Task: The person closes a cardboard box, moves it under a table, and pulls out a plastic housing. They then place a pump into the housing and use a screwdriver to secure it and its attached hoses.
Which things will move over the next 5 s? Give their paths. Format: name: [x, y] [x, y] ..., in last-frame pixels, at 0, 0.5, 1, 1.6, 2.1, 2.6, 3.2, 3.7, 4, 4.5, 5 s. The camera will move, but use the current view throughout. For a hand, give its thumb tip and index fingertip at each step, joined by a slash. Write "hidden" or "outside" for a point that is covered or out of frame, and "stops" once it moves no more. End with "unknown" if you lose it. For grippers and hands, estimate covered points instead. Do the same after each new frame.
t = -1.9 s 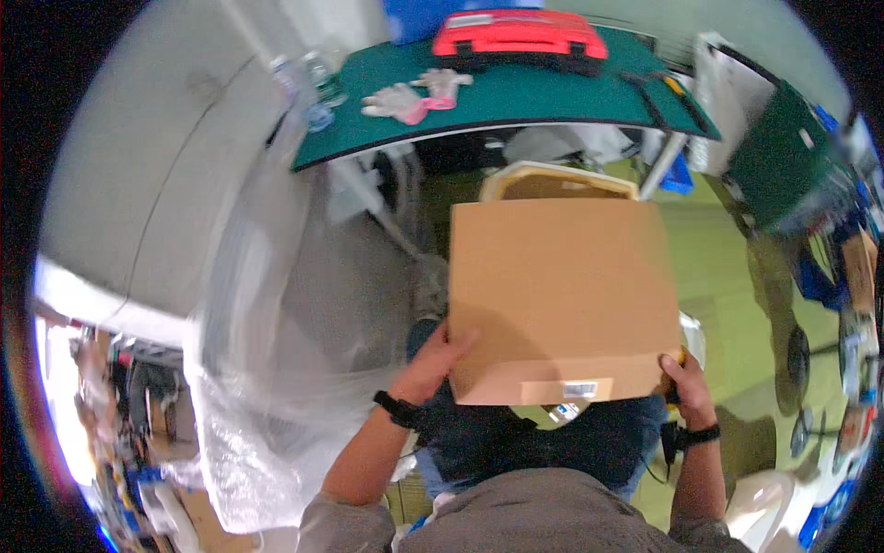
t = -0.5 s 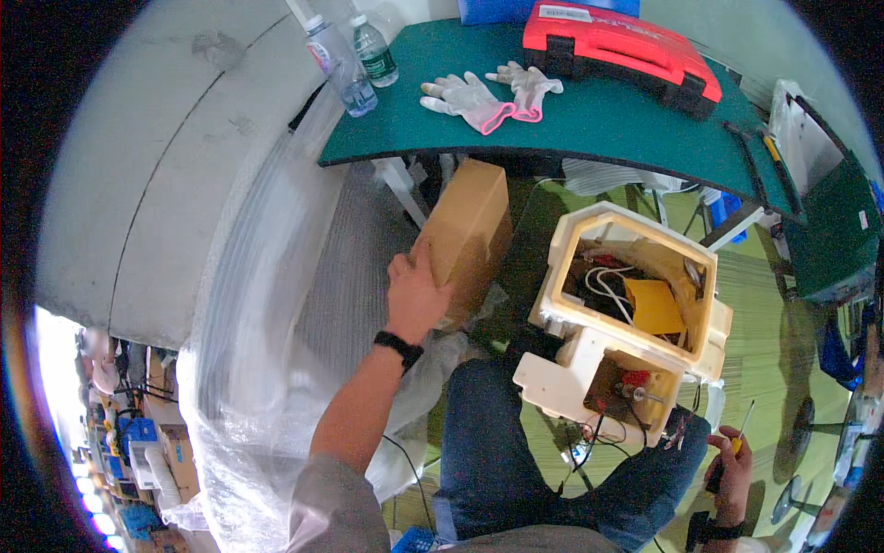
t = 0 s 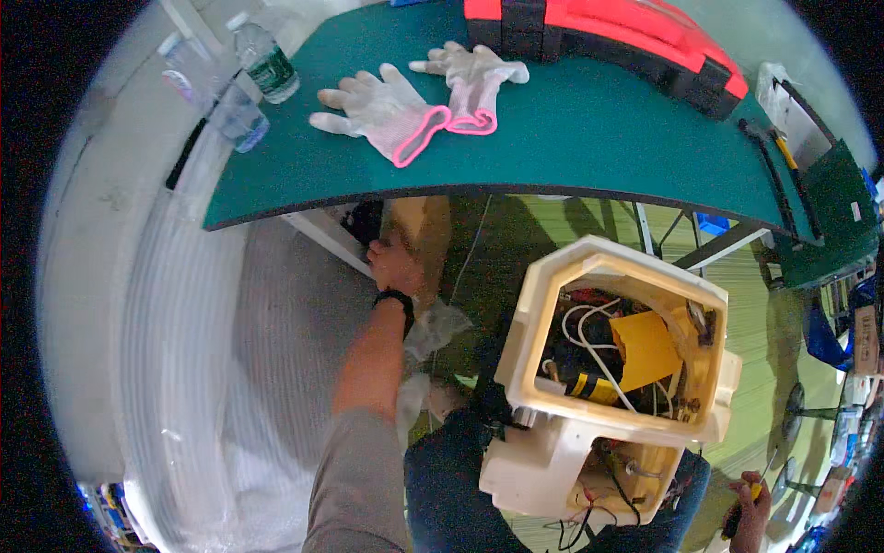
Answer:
brown cardboard box: [421, 235] [432, 229] [417, 230] [452, 223] [452, 223] [452, 223] [452, 223] [452, 223] [452, 223] [442, 227] [344, 190]
yellow and black screwdriver: [753, 491] [733, 452] [723, 442] [697, 445] [663, 453] [672, 451] [697, 436] [712, 432] [712, 423] [714, 436] [701, 434]
left hand: [420, 259]/[391, 233] [427, 226]/[395, 201] [415, 247]/[386, 221] [401, 270]/[376, 233] [505, 399]/[498, 360] [415, 358]/[394, 334] [448, 308]/[438, 298] [441, 288]/[431, 281] [454, 291]/[449, 273] [440, 298]/[434, 291] [381, 263]/[375, 262]
right hand: [746, 480]/[742, 472] [727, 442]/[723, 439] [713, 441]/[714, 432] [681, 457]/[693, 430] [651, 466]/[655, 441] [665, 455]/[667, 438] [690, 438]/[694, 428] [706, 431]/[704, 433] [710, 421]/[704, 430] [705, 432]/[704, 438] [696, 431]/[693, 440]

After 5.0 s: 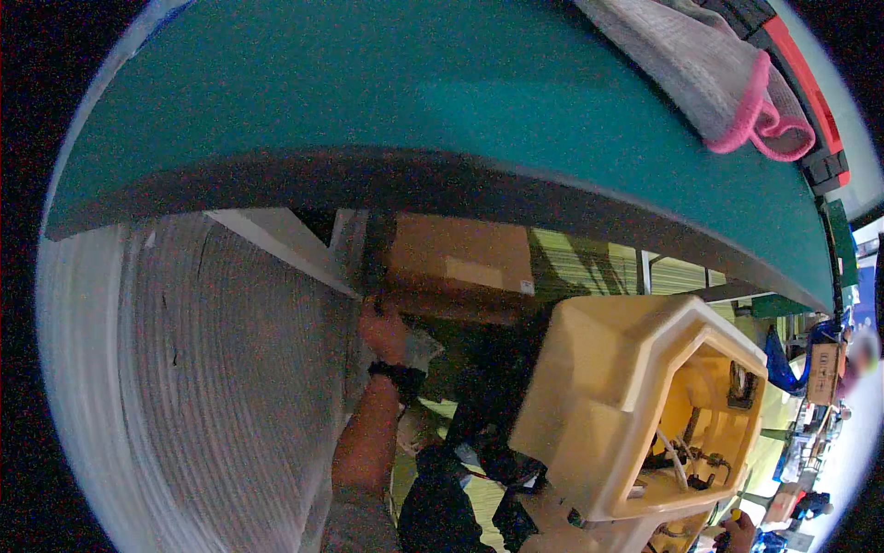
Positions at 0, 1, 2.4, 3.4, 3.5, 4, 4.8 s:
brown cardboard box: [456, 265] [496, 291] [422, 275] [431, 248] [414, 264] stops
yellow and black screwdriver: [735, 516] [719, 519] [718, 523] [726, 521] [733, 525] outside outside
left hand: [390, 299]/[380, 294] [436, 273]/[410, 260] [413, 263]/[396, 263] [412, 288]/[397, 260] [413, 381]/[398, 342] outside [614, 547]/[654, 526]
right hand: [733, 514]/[727, 518] [715, 513]/[711, 516] [713, 519]/[711, 519] [721, 525]/[723, 519] [729, 530]/[731, 517] outside outside

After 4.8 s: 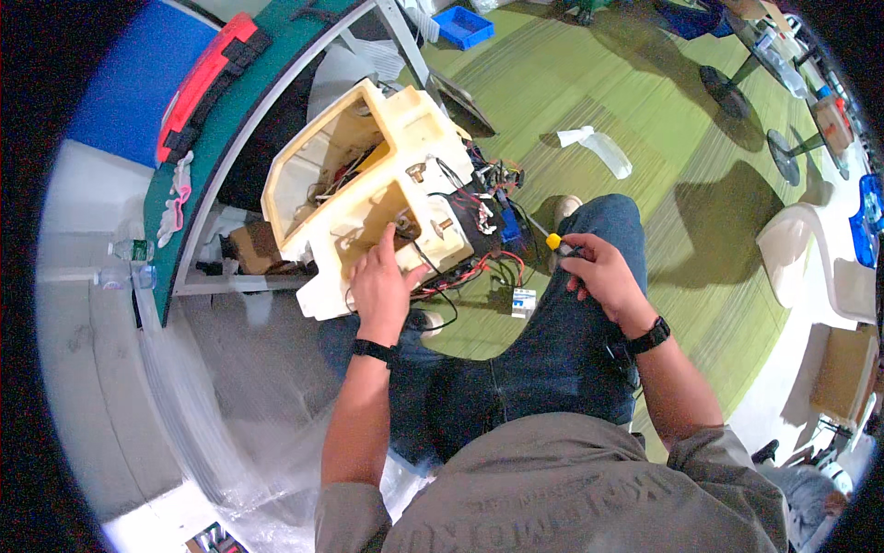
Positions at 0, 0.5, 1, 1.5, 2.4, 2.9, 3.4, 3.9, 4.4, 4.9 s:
yellow and black screwdriver: [554, 242] [548, 263] [548, 259] [516, 271] [484, 324] [483, 307] [487, 296] stops
left hand: [421, 267]/[388, 225] [430, 273]/[396, 227] [396, 286]/[367, 249] [390, 330]/[350, 325] [443, 330]/[451, 321] [437, 329]/[443, 326] [201, 508]/[183, 500] [293, 469]/[263, 460] [405, 453]/[376, 439] outside
right hand: [563, 263]/[563, 243] [560, 284]/[561, 262] [559, 275]/[557, 258] [536, 275]/[526, 269] [495, 340]/[497, 329] [495, 322]/[498, 313] [497, 311]/[501, 302] stops

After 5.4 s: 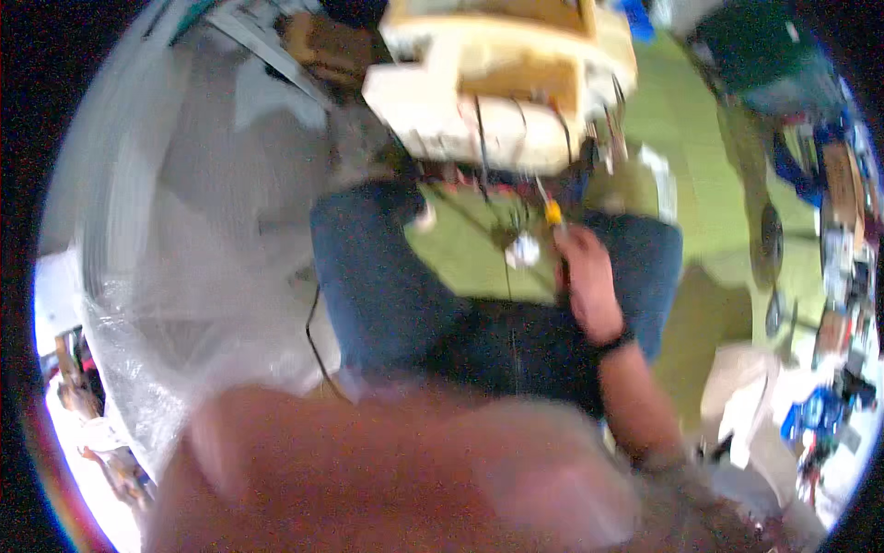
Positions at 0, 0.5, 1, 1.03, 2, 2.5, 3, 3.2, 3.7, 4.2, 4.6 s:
yellow and black screwdriver: [554, 213] [547, 224] [548, 224] [544, 229] [540, 224] [536, 232] [548, 233] [539, 236] [542, 242] [515, 234] hidden
left hand: [175, 510]/[219, 541] [152, 453]/[187, 503] [91, 433]/[116, 497] [92, 432]/[117, 498] unknown
right hand: [558, 246]/[555, 240] [552, 248]/[550, 243] [553, 248]/[552, 241] [550, 250]/[550, 243] [544, 244]/[542, 240] [545, 248]/[544, 239] [550, 254]/[551, 247] [547, 257]/[550, 247] [553, 261]/[557, 249] [522, 244]/[527, 238] [536, 239]/[539, 243]

